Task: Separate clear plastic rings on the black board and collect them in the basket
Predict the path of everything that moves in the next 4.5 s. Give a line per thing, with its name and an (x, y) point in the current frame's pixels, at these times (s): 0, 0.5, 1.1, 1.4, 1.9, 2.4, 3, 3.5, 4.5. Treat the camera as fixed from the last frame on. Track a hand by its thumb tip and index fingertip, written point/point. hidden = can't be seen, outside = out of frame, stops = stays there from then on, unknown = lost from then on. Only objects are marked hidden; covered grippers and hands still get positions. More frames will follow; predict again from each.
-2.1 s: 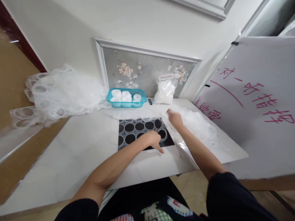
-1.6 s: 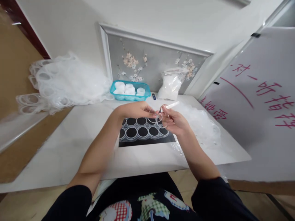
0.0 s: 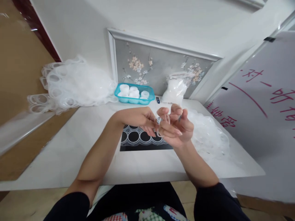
white craft knife: (181, 115) (142, 125) (132, 127) (136, 134) (141, 117) (149, 113) (174, 104) (171, 104) (171, 103)
bunch of clear plastic rings: (163, 125) hidden hidden hidden hidden (136, 130) (162, 118) (161, 116) (162, 112)
left hand: (160, 129)/(159, 135) (125, 156)/(121, 154) (128, 162)/(123, 155) (127, 161)/(124, 155) (126, 160)/(122, 155) (120, 111)/(128, 117) (150, 107)/(152, 105) (143, 101)/(147, 100) (136, 95)/(138, 97)
right hand: (180, 108)/(167, 115) (131, 132)/(131, 134) (124, 138)/(124, 140) (126, 141)/(124, 143) (132, 115)/(131, 118) (142, 117)/(145, 119) (172, 106)/(172, 109) (173, 102)/(174, 106) (173, 102)/(173, 104)

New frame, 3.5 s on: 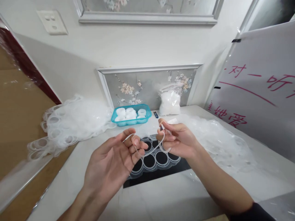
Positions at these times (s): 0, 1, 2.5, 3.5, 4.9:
white craft knife: (162, 126) (161, 126) (152, 154) (155, 171) (150, 141)
bunch of clear plastic rings: (152, 145) (151, 141) hidden (149, 164) (146, 157)
left hand: (127, 135)/(134, 131) (117, 133)/(121, 133) unknown
right hand: (163, 124)/(166, 127) (162, 125)/(164, 126) (139, 166)/(140, 166) (142, 172)/(139, 175) (145, 141)/(145, 143)

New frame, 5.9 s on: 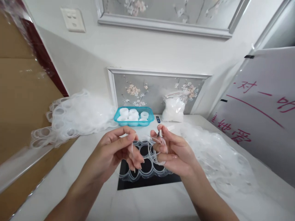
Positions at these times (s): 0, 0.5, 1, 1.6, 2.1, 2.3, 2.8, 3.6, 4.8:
white craft knife: (160, 133) (163, 134) (167, 150) (164, 160) (165, 167) (167, 183) (186, 149) (194, 176) (181, 181)
bunch of clear plastic rings: (154, 151) (150, 149) (157, 162) (158, 164) (162, 163) (160, 166) (175, 159) (177, 173) (169, 192)
left hand: (137, 135)/(136, 142) (143, 133)/(140, 140) (145, 176)/(146, 175) (148, 190)/(147, 185) (149, 189)/(148, 184) (149, 190)/(148, 185) (150, 197)/(151, 189) (165, 188)/(166, 172) (162, 178)/(165, 180)
right hand: (160, 127)/(155, 131) (165, 125)/(156, 131) (152, 154)/(151, 154) (149, 167)/(150, 168) (152, 171)/(149, 172) (152, 177)/(147, 176) (175, 143)/(175, 145) (177, 175)/(175, 175) (175, 179)/(171, 180)

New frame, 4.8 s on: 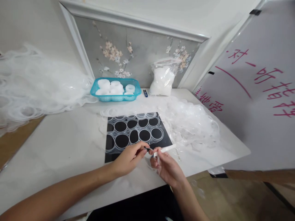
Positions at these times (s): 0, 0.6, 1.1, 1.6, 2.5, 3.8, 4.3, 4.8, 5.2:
white craft knife: (164, 150) (157, 159) (162, 160) (162, 130) (158, 141) (183, 134) (197, 135) (172, 131) (171, 131)
bunch of clear plastic rings: (153, 161) (142, 163) (144, 156) (148, 147) (154, 136) hidden (182, 140) (176, 138) (172, 137)
left hand: (147, 150)/(150, 151) (148, 165)/(153, 161) (145, 149)/(148, 150) (150, 163)/(148, 150) (151, 159)/(146, 148) (162, 155)/(158, 145) stops
right hand: (159, 149)/(155, 151) (153, 168)/(148, 172) (156, 162)/(150, 167) (150, 132)/(148, 134) (147, 142)/(143, 142) (173, 133)/(169, 137) (186, 130)/(182, 131) (162, 133)/(160, 136) (160, 134)/(158, 136)

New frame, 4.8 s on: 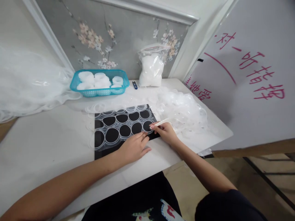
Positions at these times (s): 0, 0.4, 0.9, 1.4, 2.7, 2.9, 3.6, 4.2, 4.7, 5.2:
white craft knife: (161, 123) (161, 123) (162, 135) (197, 91) (169, 133) (158, 119) (134, 129) (132, 129) stops
bunch of clear plastic rings: (166, 130) (162, 129) (158, 128) hidden (132, 134) (123, 139) (95, 151) (80, 121) (86, 137) (89, 153)
left hand: (152, 148)/(149, 139) (151, 148)/(149, 139) (154, 153)/(151, 137) (152, 156)/(148, 140) (130, 125)/(138, 124) (116, 129)/(123, 127) (85, 138)/(90, 151) (65, 104)/(78, 101) (100, 158)/(86, 140) unknown
right hand: (151, 126)/(151, 129) (150, 128)/(148, 129) (150, 134)/(146, 133) (179, 89)/(176, 90) (145, 147)/(139, 150) (148, 127)/(145, 128) (106, 156)/(99, 145) (77, 148)/(88, 148) (101, 146)/(69, 109) (113, 154)/(73, 121)

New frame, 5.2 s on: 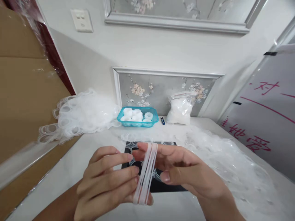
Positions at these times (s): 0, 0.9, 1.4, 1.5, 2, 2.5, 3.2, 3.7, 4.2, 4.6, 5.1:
bunch of clear plastic rings: (146, 173) (149, 148) (151, 138) (150, 138) (150, 136) (152, 106) (148, 116) (148, 117) (148, 114) stops
right hand: (160, 181)/(139, 148) (149, 142)/(144, 130) (147, 133)/(146, 134) (146, 133)/(146, 133) (149, 128)/(148, 128) (148, 105)/(149, 101) (144, 115)/(147, 115) (144, 115)/(146, 115) (147, 112)/(146, 114) (164, 165)/(162, 161) (168, 163)/(167, 159)

